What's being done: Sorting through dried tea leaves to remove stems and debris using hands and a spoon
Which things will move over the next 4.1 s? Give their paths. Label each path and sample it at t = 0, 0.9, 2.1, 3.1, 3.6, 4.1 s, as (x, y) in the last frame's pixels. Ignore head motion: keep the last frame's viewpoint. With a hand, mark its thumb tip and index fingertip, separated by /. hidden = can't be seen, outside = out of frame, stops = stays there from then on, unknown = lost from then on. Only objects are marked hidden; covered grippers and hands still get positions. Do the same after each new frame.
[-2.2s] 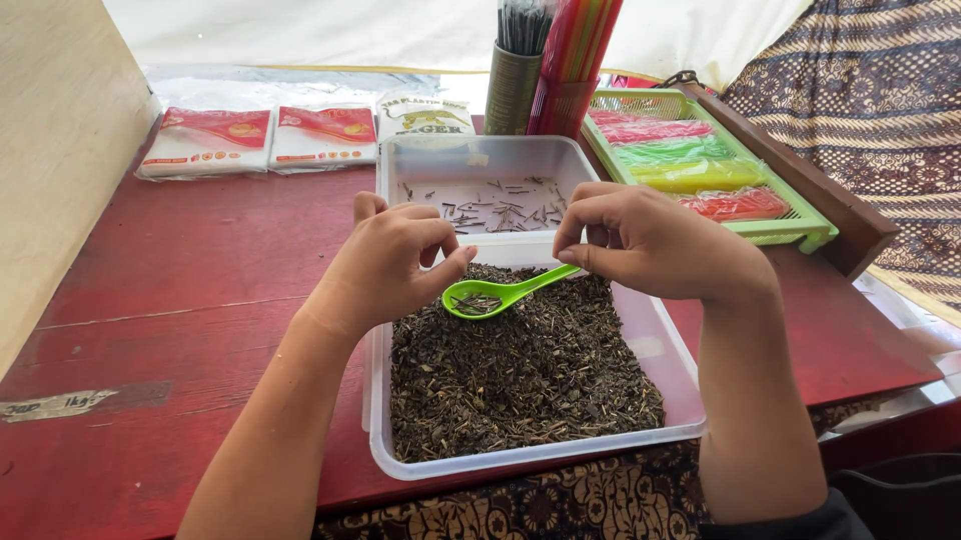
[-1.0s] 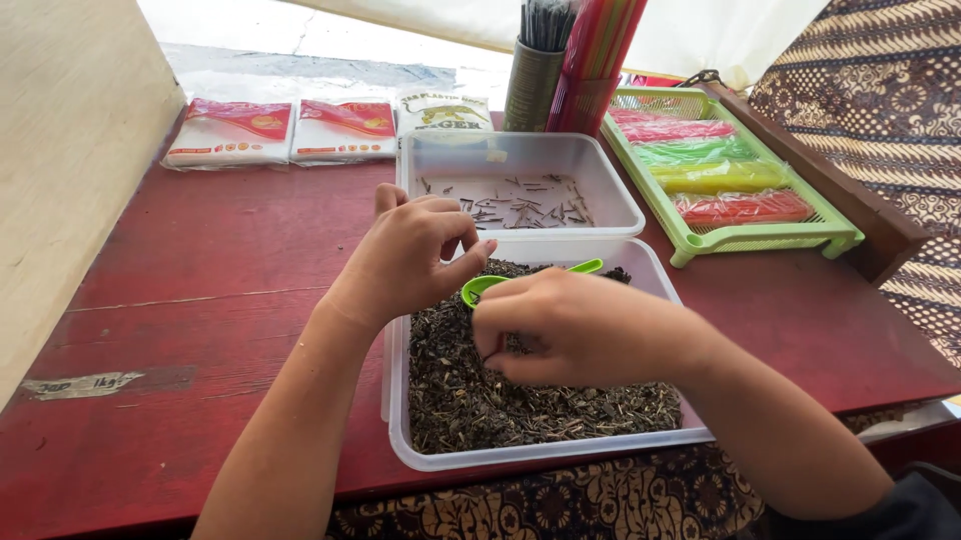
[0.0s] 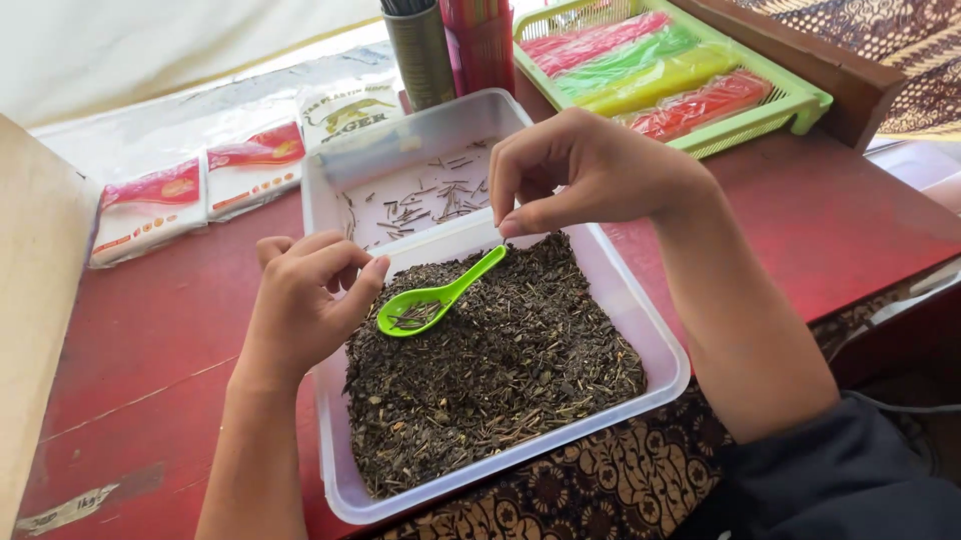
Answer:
right hand: (501, 235)/(507, 228) (440, 414)/(435, 401) (423, 409)/(422, 409) (486, 254)/(492, 242) (479, 262)/(486, 253) (480, 249)/(485, 249)

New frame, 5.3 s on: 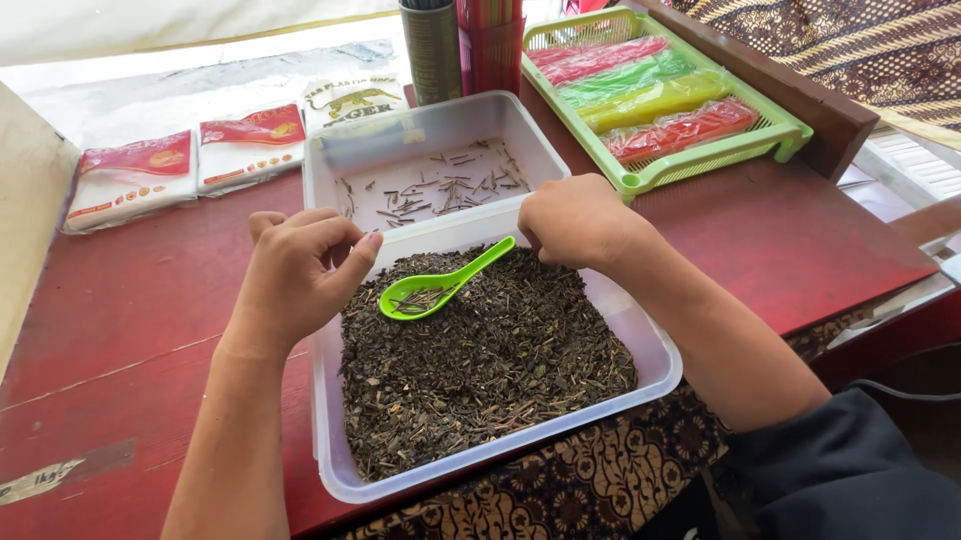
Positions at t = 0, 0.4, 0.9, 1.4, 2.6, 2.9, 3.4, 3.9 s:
thin dried tea stem: hidden hidden (539, 243) (515, 213) (513, 218) (511, 232) (501, 224) hidden
left hand: (380, 237)/(361, 263) (382, 237)/(363, 264) (382, 240)/(365, 266) (381, 241)/(364, 265) (380, 240)/(363, 265) (380, 240)/(361, 265) (378, 239)/(360, 266) (364, 262)/(346, 263)
right hand: (546, 253)/(544, 251) (539, 240)/(535, 248) (551, 240)/(542, 241) (527, 218)/(529, 223) (518, 210)/(509, 199) (510, 223)/(503, 210) (504, 230)/(496, 220) (502, 220)/(500, 213)

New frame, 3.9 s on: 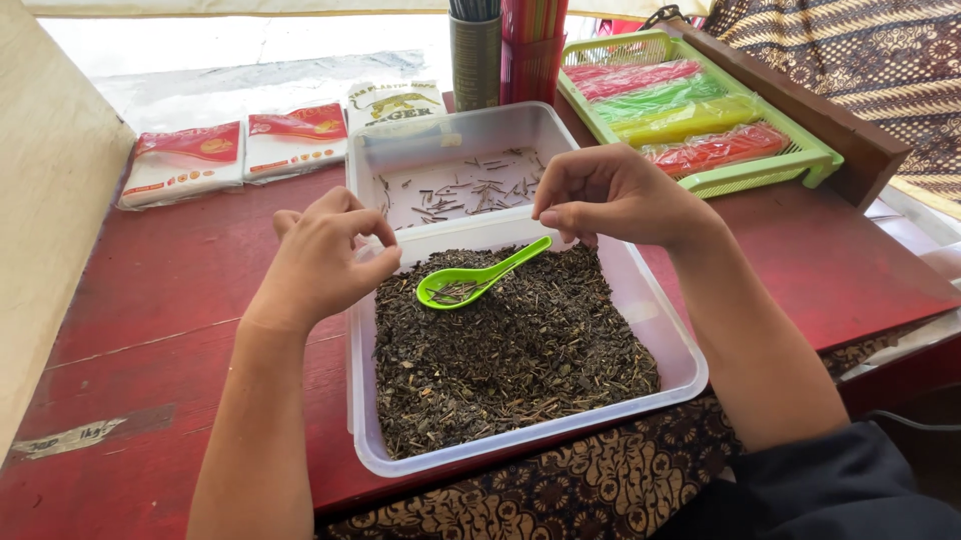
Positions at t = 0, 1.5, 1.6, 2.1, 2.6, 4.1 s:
left hand: (402, 254)/(384, 255) (403, 273)/(394, 235) (408, 268)/(393, 234) (400, 262)/(391, 234) (388, 272)/(390, 238) (388, 277)/(387, 240)
right hand: (540, 221)/(539, 214) (538, 216)/(540, 214) (540, 215)/(539, 214) (534, 219)/(534, 219) (531, 219)/(530, 218) (542, 195)/(542, 194)

